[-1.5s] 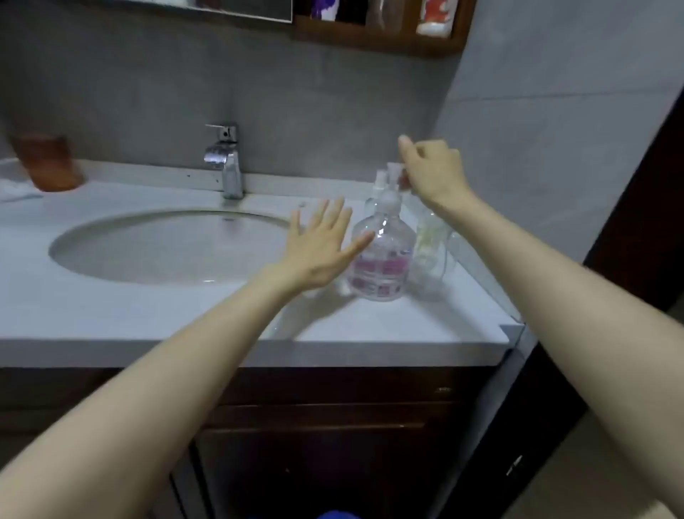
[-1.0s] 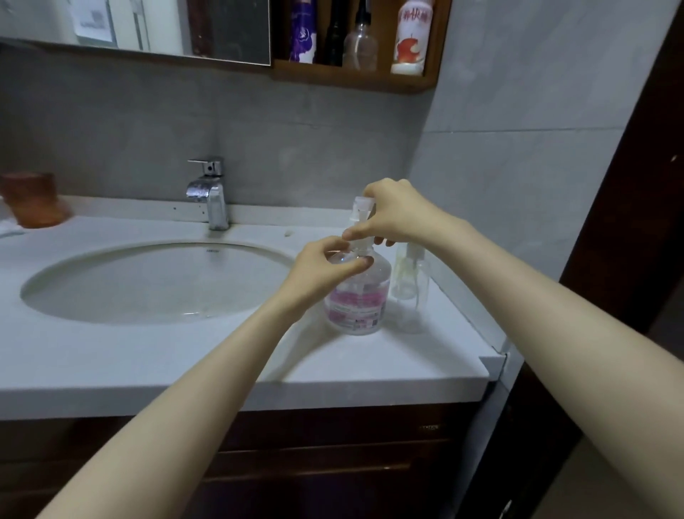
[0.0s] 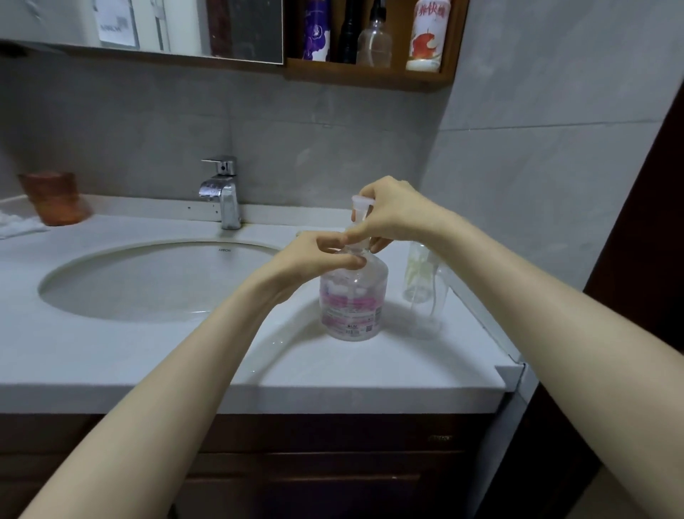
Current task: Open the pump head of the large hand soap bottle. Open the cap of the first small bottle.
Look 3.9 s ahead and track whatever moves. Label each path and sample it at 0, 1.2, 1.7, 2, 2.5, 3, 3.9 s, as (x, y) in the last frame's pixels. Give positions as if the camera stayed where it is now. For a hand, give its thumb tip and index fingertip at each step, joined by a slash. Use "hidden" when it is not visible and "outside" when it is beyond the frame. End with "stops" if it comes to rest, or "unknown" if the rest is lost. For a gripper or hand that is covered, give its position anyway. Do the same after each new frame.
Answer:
large clear pump soap bottle with pink label: (354, 293) (340, 294) (339, 293) (339, 293) (312, 292) (299, 285) (299, 285)
small clear plastic bottle: (429, 299) (429, 299) (429, 299) (429, 299) (429, 299) (429, 299) (372, 298)
left hand: (366, 265)/(370, 250) (349, 269)/(356, 256) (350, 268)/(358, 252) (349, 268)/(356, 255) (327, 265)/(332, 246) (296, 242)/(261, 210) (405, 281)/(390, 275)
right hand: (341, 240)/(357, 226) (324, 245)/(341, 239) (319, 241)/(339, 228) (326, 243)/(338, 232) (301, 235)/(309, 242) (367, 194)/(384, 179) (368, 246)/(391, 250)

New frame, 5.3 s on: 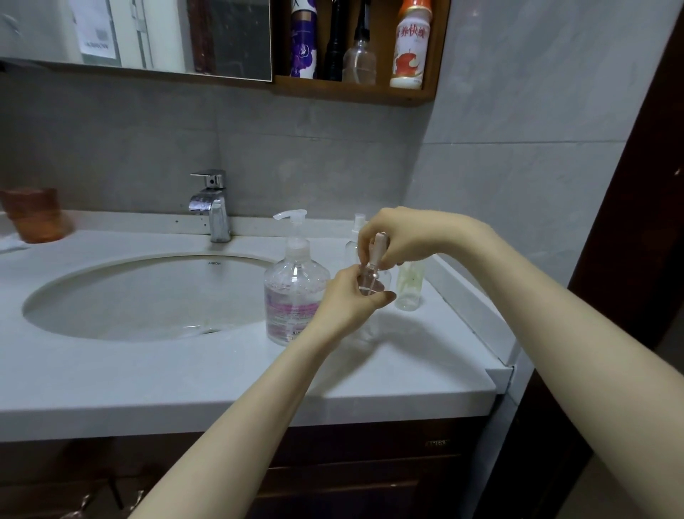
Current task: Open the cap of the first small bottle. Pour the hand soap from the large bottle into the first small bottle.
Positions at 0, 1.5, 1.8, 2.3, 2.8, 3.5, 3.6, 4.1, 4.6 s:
large clear pump soap bottle with pink label: (296, 296) (296, 296) (296, 296) (296, 296) (296, 296) (296, 296) (296, 301) (344, 304) (370, 301)
small clear plastic bottle: (369, 306) (372, 301) (372, 301) (373, 299) (374, 299) (294, 295) (267, 282) (300, 283) (335, 268)
white spray cap with dip tube: (378, 247) (431, 183) (464, 197) (436, 346) hidden hidden hidden (420, 334) (420, 334)
left hand: (393, 290)/(383, 277) (394, 291)/(381, 281) (395, 292)/(382, 278) (392, 294)/(381, 281) (392, 293)/(378, 276) (306, 282)/(294, 260) (284, 270)/(266, 248) (315, 275)/(295, 259) (354, 262)/(354, 241)
right hand: (377, 263)/(363, 260) (415, 192)/(406, 198) (450, 202)/(437, 198) (424, 329)/(432, 328) (403, 319)/(419, 316) (294, 237)/(293, 228) (285, 246)/(285, 233) (342, 247)/(348, 223) (368, 245)/(377, 214)

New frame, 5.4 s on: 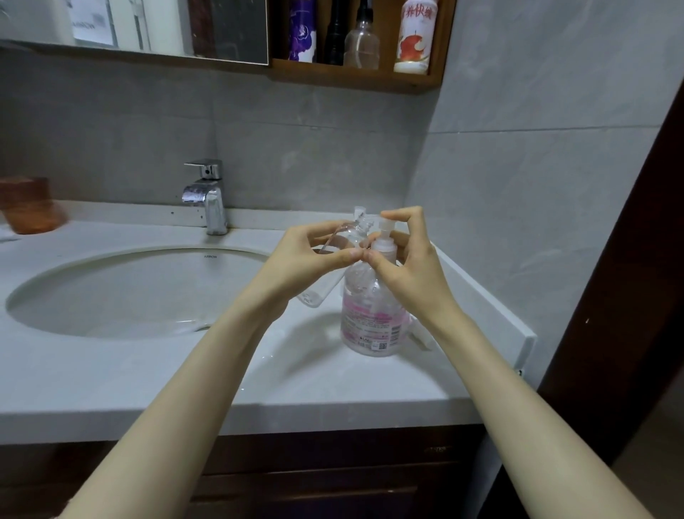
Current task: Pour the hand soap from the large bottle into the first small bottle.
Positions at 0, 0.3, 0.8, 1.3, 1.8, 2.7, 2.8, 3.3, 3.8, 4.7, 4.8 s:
small clear plastic bottle: (333, 264) (332, 266) (318, 244) (324, 244) (325, 246) (328, 247) (325, 248) stops
left hand: (364, 250)/(366, 226) (363, 252)/(364, 229) (352, 246)/(354, 211) (361, 246)/(360, 210) (360, 248)/(360, 211) (359, 246)/(365, 212) (359, 248)/(364, 213) (358, 249)/(362, 215) (359, 252)/(365, 215) (356, 252)/(358, 216) (356, 251)/(358, 214)
right hand: (362, 249)/(380, 221) (361, 252)/(376, 218) (362, 250)/(376, 218) (363, 250)/(377, 218) (361, 248)/(382, 222) (383, 214)/(364, 244) (383, 214)/(363, 244) (384, 206)/(362, 249) (379, 216)/(364, 245) stops

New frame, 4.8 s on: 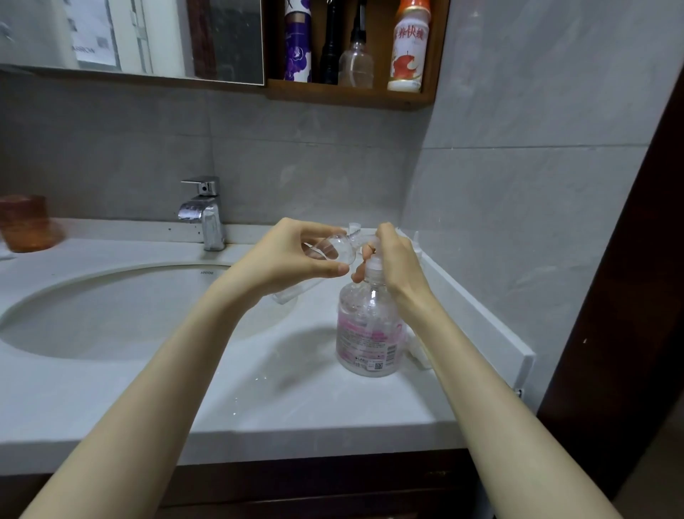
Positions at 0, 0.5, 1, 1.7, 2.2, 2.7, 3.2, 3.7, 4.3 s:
right hand: (377, 230)/(363, 260) (375, 228)/(367, 267) (377, 229)/(359, 259) (373, 232)/(361, 259) (372, 223)/(360, 256) (372, 227)/(362, 250) (381, 212)/(362, 247) (372, 230)/(364, 255) (372, 232)/(362, 254)

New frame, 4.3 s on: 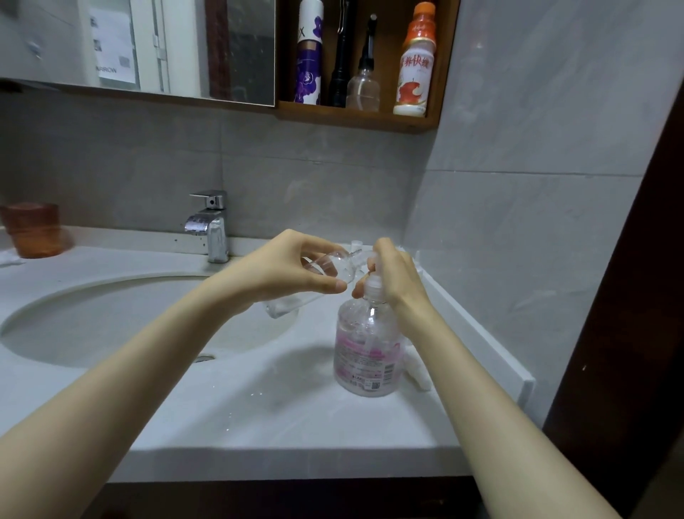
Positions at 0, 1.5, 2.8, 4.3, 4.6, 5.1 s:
right hand: (374, 251)/(363, 273) (367, 262)/(355, 270) (356, 267)/(348, 275) (367, 261)/(352, 267) (363, 256)/(347, 262) (359, 260)/(355, 262)

